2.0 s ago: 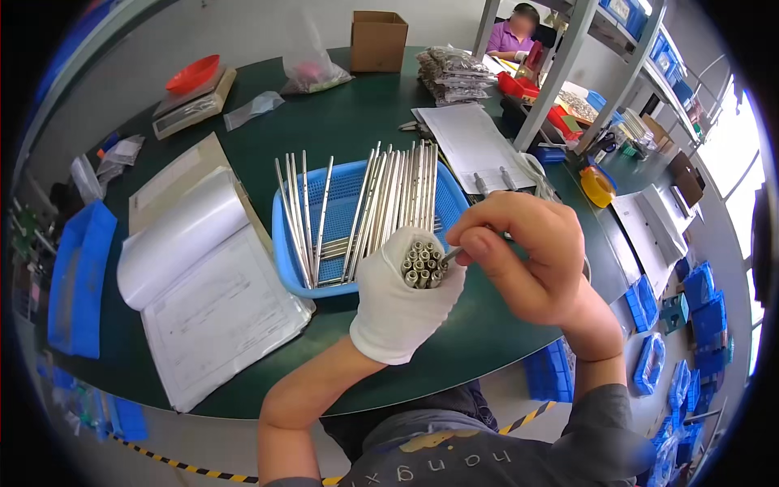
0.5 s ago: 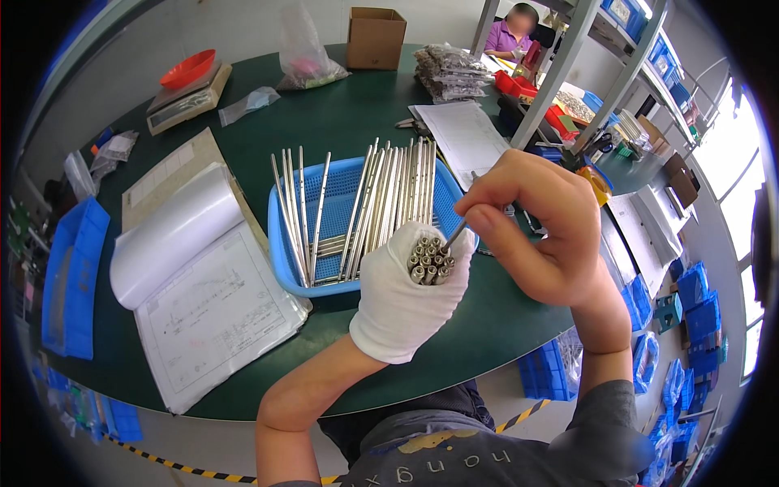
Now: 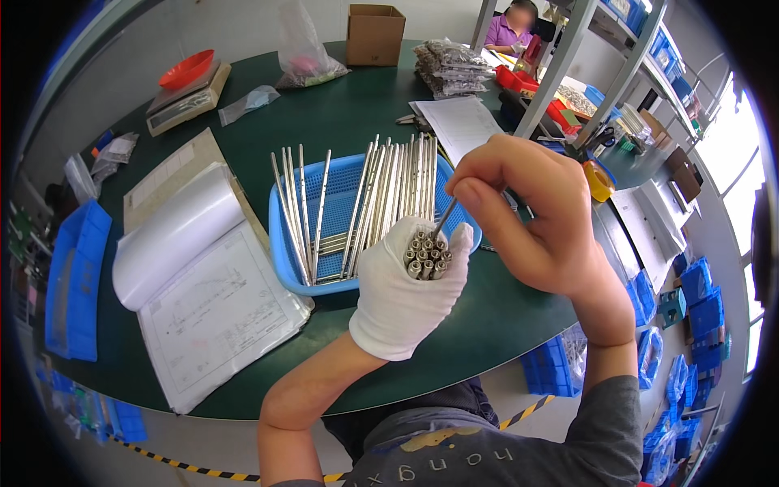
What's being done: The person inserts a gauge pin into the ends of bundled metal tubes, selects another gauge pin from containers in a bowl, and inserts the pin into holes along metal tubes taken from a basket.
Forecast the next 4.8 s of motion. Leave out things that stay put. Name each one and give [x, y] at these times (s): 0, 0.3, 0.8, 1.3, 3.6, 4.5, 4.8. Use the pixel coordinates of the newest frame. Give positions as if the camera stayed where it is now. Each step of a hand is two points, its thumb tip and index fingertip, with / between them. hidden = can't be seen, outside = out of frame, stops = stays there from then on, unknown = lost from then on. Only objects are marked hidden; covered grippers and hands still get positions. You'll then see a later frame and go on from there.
thin gauge pin: [446, 215] [444, 216] [435, 226] [424, 225] [456, 231] [443, 224] [436, 234]
left hand: [464, 238]/[440, 252] [466, 238]/[443, 251] [459, 247]/[441, 244] [458, 247]/[443, 243] [457, 249]/[441, 242] [463, 251]/[443, 234] [462, 246]/[443, 231]
right hand: [473, 190]/[470, 186] [472, 189]/[470, 185] [445, 219]/[456, 207] [439, 210]/[447, 191] [462, 234]/[463, 231] [436, 244]/[441, 234] [444, 239]/[449, 227]

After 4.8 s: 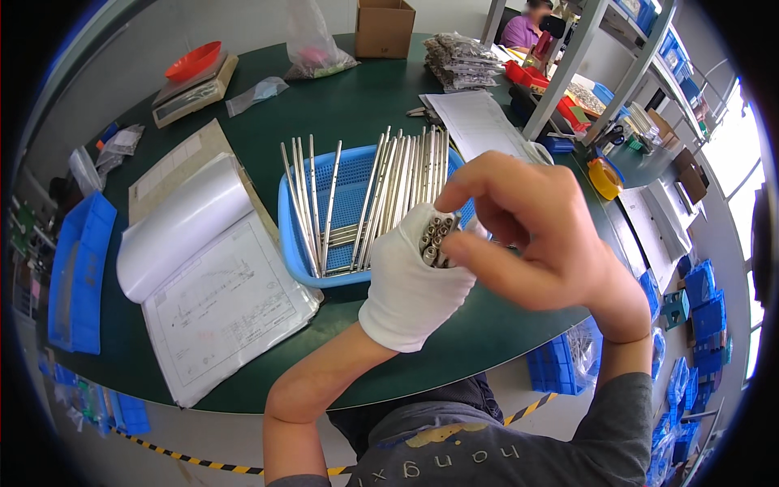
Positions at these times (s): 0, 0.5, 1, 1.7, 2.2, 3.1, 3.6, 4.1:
thin gauge pin: [453, 226] [453, 219] [458, 214] [445, 202] [448, 212] [440, 215] [456, 218] [483, 179]
right hand: [464, 231]/[470, 219] [468, 202]/[473, 198] [465, 207]/[477, 206] [441, 217]/[448, 200] [464, 192]/[469, 188] [442, 228]/[445, 215] [452, 234]/[456, 231] [483, 211]/[492, 205]

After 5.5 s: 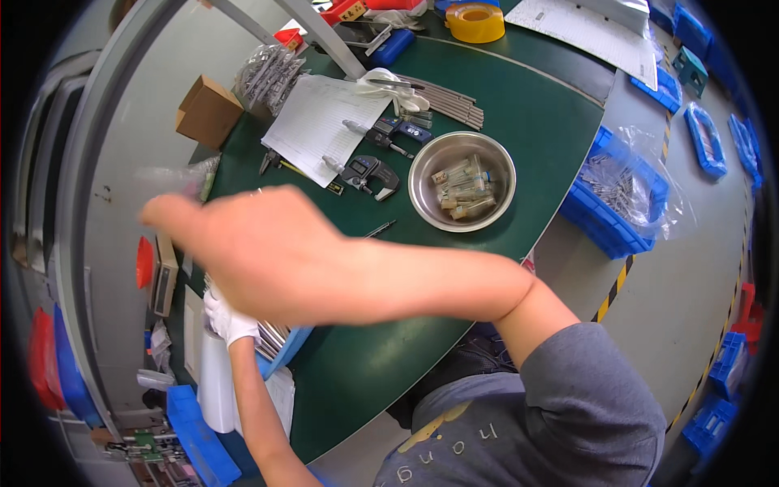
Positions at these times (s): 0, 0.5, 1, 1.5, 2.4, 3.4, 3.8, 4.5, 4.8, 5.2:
bundle of metal tubes: [267, 336] [247, 313] stops
clear pin container with blue label: hidden [457, 171] [332, 342] [327, 349] [330, 357] [336, 326] [346, 312] [353, 336] [364, 329] [381, 317]
left hand: [240, 279]/[216, 274] [309, 317]/[292, 311] [346, 355]/[351, 344] [346, 361]/[354, 378] [358, 362]/[361, 370] [348, 342]/[366, 342] [347, 332]/[369, 328] [315, 317]/[333, 321] [311, 322]/[328, 342] [313, 340]/[331, 361]
right hand: [235, 263]/[197, 223] [494, 168]/[481, 169] [341, 329]/[327, 321] [331, 341]/[323, 328] [329, 355]/[318, 347] [368, 350]/[323, 302] [376, 344]/[347, 281] [382, 341]/[339, 309] [380, 354]/[333, 322] [469, 245]/[455, 221]

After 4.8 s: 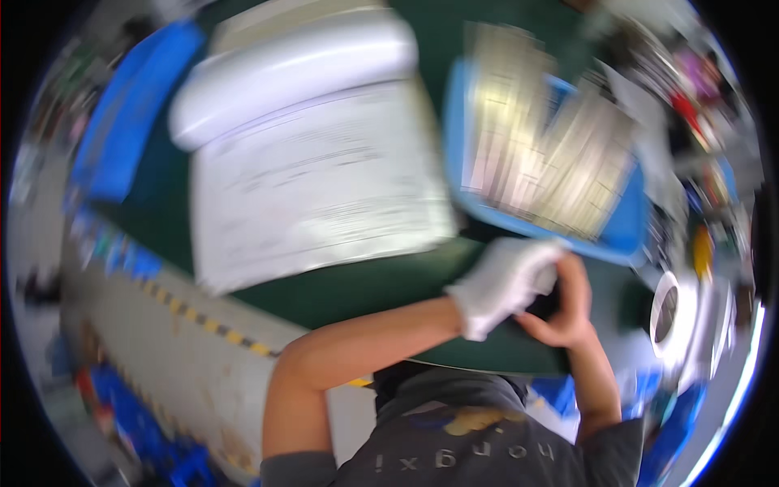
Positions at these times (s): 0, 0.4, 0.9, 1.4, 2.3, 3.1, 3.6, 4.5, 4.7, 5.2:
steel bowl: [665, 313] [664, 314] [611, 326] [585, 322] stops
clear pin container with blue label: [572, 306] [592, 318] [614, 332] [574, 326] [635, 260] [637, 275] stops
clear pin container with beige label: hidden hidden [590, 309] [590, 309] [590, 309] [582, 310] [609, 303] [644, 275] stops
left hand: [553, 238]/[545, 276] [527, 248]/[516, 287] [548, 260]/[524, 292] [541, 285]/[523, 309] [540, 290]/[522, 313] [542, 297]/[523, 318] stops
right hand: [517, 316]/[547, 257] [631, 340]/[651, 329] [573, 371]/[595, 352] [586, 351]/[596, 345] [638, 276]/[650, 267] [598, 333]/[594, 296] [618, 324]/[634, 283] [652, 286]/[654, 277] [643, 302]/[648, 292] [568, 341]/[572, 319]

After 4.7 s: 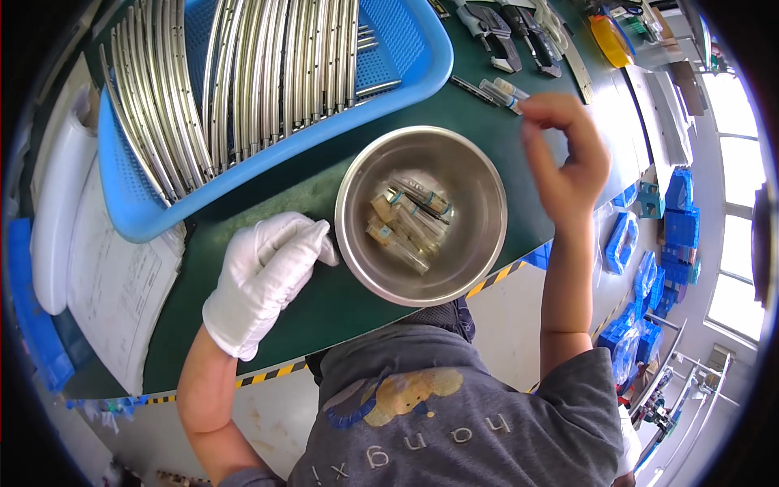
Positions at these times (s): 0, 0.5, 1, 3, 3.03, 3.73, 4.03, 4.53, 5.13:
steel bowl: [421, 215] [421, 215] [421, 215] [421, 215] [421, 215] [421, 215] [499, 200] [608, 126] [608, 126]
pin container with tan cap: [398, 246] [395, 247] [502, 184] [531, 65] [532, 66] [536, 76] stops
pin container with tan cap: [396, 225] [396, 225] [396, 225] [525, 58] [526, 58] [527, 73] stops
right hand: [528, 128]/[525, 111] [417, 248]/[398, 220] [509, 180]/[486, 128] [527, 64]/[529, 47] [523, 64]/[527, 43] [496, 125]/[494, 102] [530, 186]/[524, 157] [605, 155]/[612, 148] [525, 105]/[523, 88]

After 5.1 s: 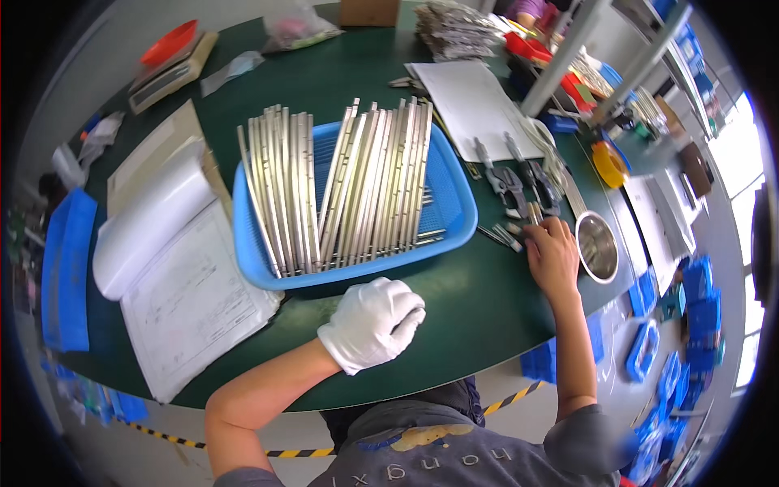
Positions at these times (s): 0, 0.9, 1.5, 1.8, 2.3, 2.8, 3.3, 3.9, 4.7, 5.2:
clear pin container with beige label: [519, 231] [413, 317] [403, 322] [394, 322] [411, 318] [535, 256] stops
thin gauge pin: hidden hidden hidden [432, 297] [415, 290] [417, 272] [418, 264] [420, 252] stops
large bunch of metal tubes: [380, 183] [380, 183] [380, 183] [380, 183] [380, 183] [380, 183] [380, 183] [376, 154] [284, 190] [290, 186]
left hand: [418, 317]/[414, 313] [424, 332]/[404, 337] [423, 328]/[400, 339] [415, 325]/[397, 331] [414, 332]/[404, 327] [400, 287]/[394, 285] [406, 300]/[395, 298] [431, 207]/[427, 199] [335, 197]/[323, 180] [329, 178]/[309, 194]
right hand: [534, 242]/[532, 228] [419, 320]/[416, 311] [451, 297]/[439, 291] [443, 300]/[435, 283] [420, 314]/[422, 298] [535, 266]/[544, 261] [441, 299]/[437, 285] [434, 254]/[440, 248] [426, 255]/[431, 249] [429, 251]/[432, 248]

